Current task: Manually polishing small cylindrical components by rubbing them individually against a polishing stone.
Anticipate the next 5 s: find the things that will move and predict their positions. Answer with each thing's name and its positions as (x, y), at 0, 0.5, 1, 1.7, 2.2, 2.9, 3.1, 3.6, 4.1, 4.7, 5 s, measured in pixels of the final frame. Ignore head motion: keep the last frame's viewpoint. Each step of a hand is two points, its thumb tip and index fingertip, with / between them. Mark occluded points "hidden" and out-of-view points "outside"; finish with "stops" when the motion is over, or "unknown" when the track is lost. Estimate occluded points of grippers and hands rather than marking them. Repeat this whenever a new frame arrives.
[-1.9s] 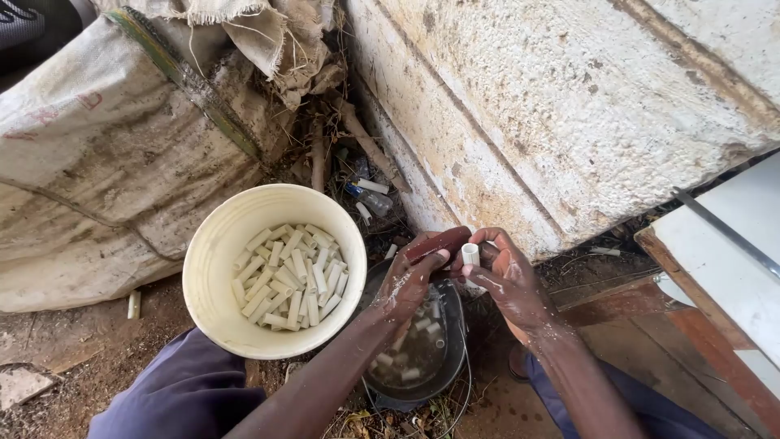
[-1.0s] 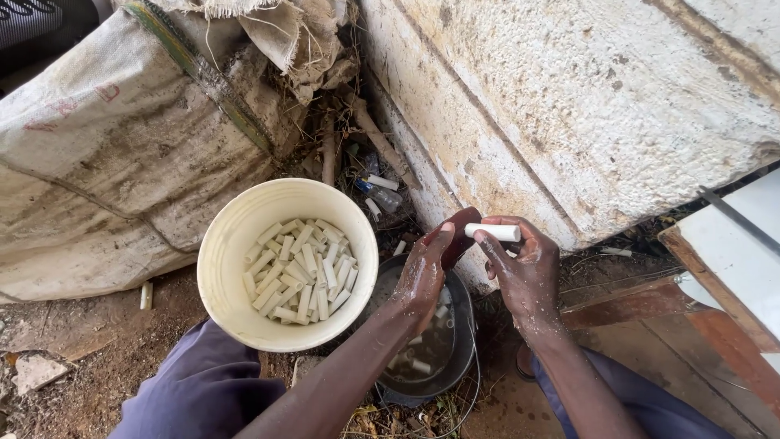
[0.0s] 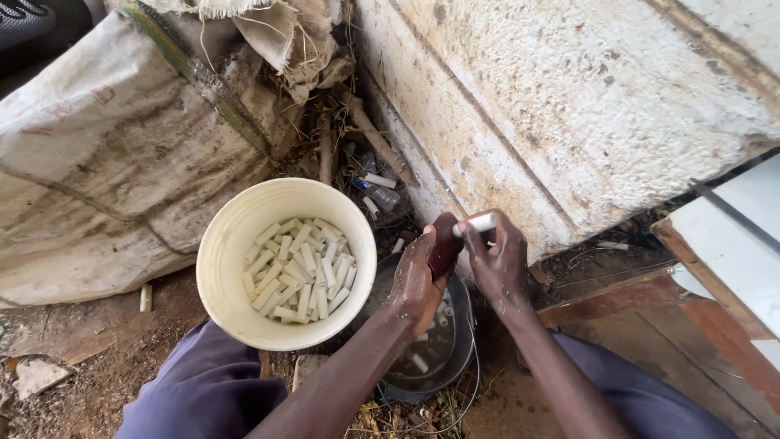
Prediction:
small white cylindrical tube: (475, 224) (458, 226) (476, 219) (481, 222) (478, 230) (504, 233) (477, 229) (462, 232) (466, 234) (488, 230) (475, 237)
dark red polishing stone: (445, 240) (433, 240) (435, 234) (438, 221) (449, 224) (451, 238) (445, 238) (433, 234) (431, 230) (439, 230) (431, 224)
left hand: (434, 232)/(450, 238) (420, 228)/(431, 231) (412, 225)/(425, 224) (433, 223)/(441, 216) (449, 231)/(456, 220) (445, 236)/(437, 236) (434, 233)/(435, 233) (426, 231)/(431, 242) (421, 223)/(427, 224) (428, 232)/(433, 231) (425, 223)/(425, 222)
right hand: (464, 223)/(467, 225) (447, 228)/(444, 230) (469, 215)/(473, 218) (473, 226)/(475, 215) (459, 238)/(465, 227) (516, 201)/(512, 216) (491, 213)/(490, 216) (460, 234)/(461, 236) (475, 220)/(464, 237) (479, 222)/(481, 226) (487, 225)/(470, 234)

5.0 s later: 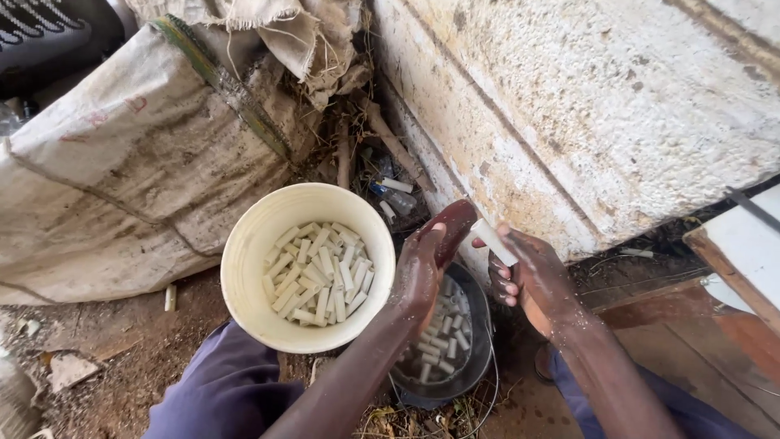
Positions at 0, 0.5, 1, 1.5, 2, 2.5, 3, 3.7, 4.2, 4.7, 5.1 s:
small white cylindrical tube: (495, 243) (473, 260) (505, 235) (498, 241) (492, 247) (494, 248) (480, 250) (497, 232) (506, 235) (502, 244) (506, 246)
dark red polishing stone: (450, 229) (455, 234) (443, 225) (456, 222) (457, 219) (454, 218) (461, 226) (451, 224) (467, 229) (447, 233) (450, 236)
left hand: (444, 228)/(443, 227) (452, 231)/(453, 234) (432, 220)/(439, 223) (480, 225)/(486, 196) (473, 223)/(485, 202) (469, 224)/(476, 202) (449, 230)/(449, 232) (444, 214)/(442, 219) (450, 241)/(468, 230) (427, 230)/(433, 232) (436, 234)/(437, 239)
right hand: (507, 231)/(489, 240) (466, 263)/(462, 261) (512, 221)/(499, 234) (507, 225)/(481, 249) (493, 229)/(477, 261) (501, 233)/(477, 260) (471, 259)/(470, 253) (502, 229)/(488, 224) (499, 228)/(503, 222) (510, 227)/(498, 232) (510, 228)/(501, 228)

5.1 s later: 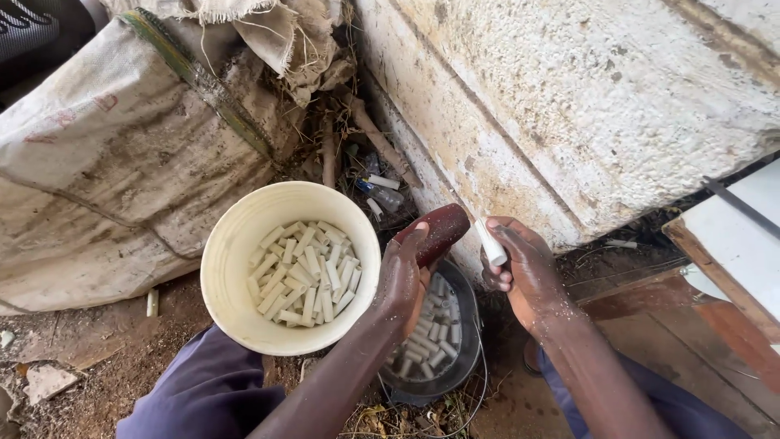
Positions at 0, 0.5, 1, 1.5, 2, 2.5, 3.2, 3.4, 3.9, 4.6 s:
small white cylindrical tube: (490, 241) (482, 236) (473, 246) (475, 229) (479, 236) (484, 240) (448, 244) (451, 248) (447, 246) (481, 228)
left hand: (420, 231)/(422, 236) (436, 234)/(433, 237) (429, 240)/(431, 246) (432, 238)/(434, 245) (417, 230)/(423, 230) (427, 237)/(429, 235) (416, 241)/(435, 228) (428, 221)/(432, 225) (415, 225)/(417, 228) (418, 225)/(425, 226)
right hand: (493, 223)/(485, 223) (465, 232)/(475, 219) (455, 247)/(458, 245) (464, 225)/(470, 226) (491, 229)/(487, 234) (481, 239)/(473, 232) (473, 263)/(466, 235) (450, 249)/(457, 242) (446, 254)/(446, 254) (485, 233)/(481, 238)

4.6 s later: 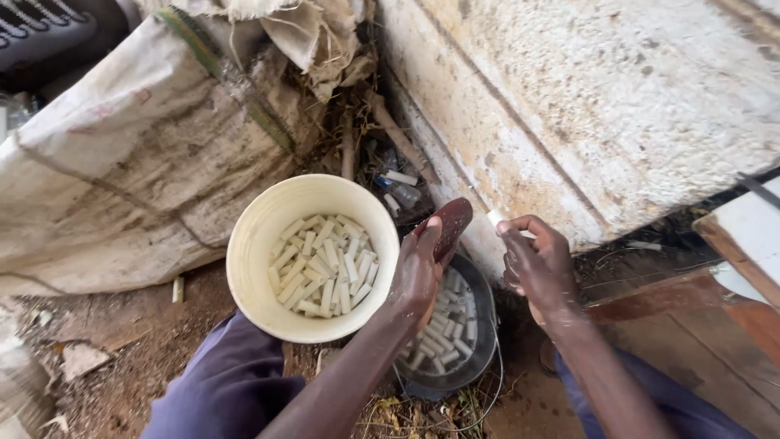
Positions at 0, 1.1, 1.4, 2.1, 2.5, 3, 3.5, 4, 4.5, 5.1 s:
small white cylindrical tube: (501, 224) (493, 241) (491, 238) (474, 250) (480, 232) (466, 251) (488, 235) (475, 245) (488, 242) (509, 230)
left hand: (438, 219)/(444, 222) (441, 226)/(445, 222) (443, 229)/(445, 222) (444, 236)/(448, 231) (438, 229)/(441, 221) (435, 219)/(444, 218) (431, 222)/(437, 220) (422, 223)/(430, 222) (415, 223)/(425, 224) (431, 219)/(438, 219)
right hand: (505, 230)/(501, 234) (502, 234)/(484, 241) (512, 231)/(490, 236) (469, 257)/(466, 261) (493, 232)/(487, 246) (469, 265)/(459, 260) (477, 234)/(490, 229) (461, 250)/(464, 240) (511, 225)/(478, 245) (506, 220)/(501, 226)

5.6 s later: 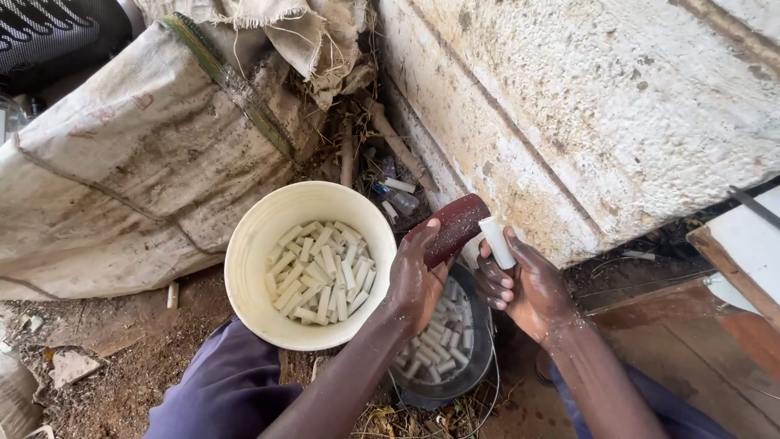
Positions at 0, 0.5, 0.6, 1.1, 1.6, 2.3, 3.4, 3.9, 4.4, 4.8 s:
small white cylindrical tube: (497, 243) (466, 259) (493, 239) (479, 262) (506, 241) (460, 260) (476, 254) (503, 238) (489, 240) (519, 227)
dark red polishing stone: (451, 227) (453, 234) (446, 234) (452, 226) (445, 230) (446, 231) (450, 239) (453, 241) (456, 250) (464, 247)
left hand: (430, 230)/(431, 230) (438, 225)/(447, 225) (429, 232)/(435, 234) (452, 239)/(465, 221) (437, 223)/(432, 234) (445, 235)/(457, 235) (440, 227)/(464, 232) (440, 228)/(454, 232) (468, 280)/(488, 268) (457, 273)/(463, 239)
right hand: (507, 228)/(479, 256) (452, 265)/(457, 264) (487, 233)/(489, 236) (460, 264)/(459, 257) (500, 243)/(495, 236) (451, 267)/(458, 261) (485, 246)/(465, 261) (506, 239)/(507, 236) (480, 244)/(488, 236) (512, 221)/(516, 223)

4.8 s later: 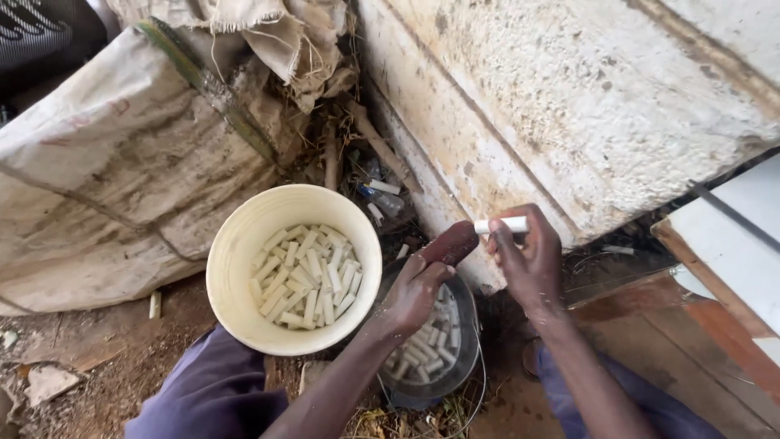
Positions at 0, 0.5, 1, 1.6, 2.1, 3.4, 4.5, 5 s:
small white cylindrical tube: (501, 226) (475, 251) (488, 237) (458, 243) (464, 285) (442, 318) (438, 261) (439, 264)
dark red polishing stone: (448, 246) (442, 239) (435, 233) (438, 226) (469, 242) (479, 325) (451, 249) (449, 265)
left hand: (442, 272)/(448, 239) (433, 238)/(444, 235) (423, 233)/(423, 231) (453, 246)/(457, 231) (466, 271)/(468, 263) (438, 304)/(444, 296) (424, 231)/(444, 239) (412, 244)/(421, 246)
right hand: (494, 220)/(498, 222) (463, 254)/(476, 245) (502, 229)/(494, 232) (461, 251)/(459, 245) (489, 228)/(467, 217) (472, 302)/(468, 304) (443, 248)/(450, 247) (443, 249)/(447, 258)

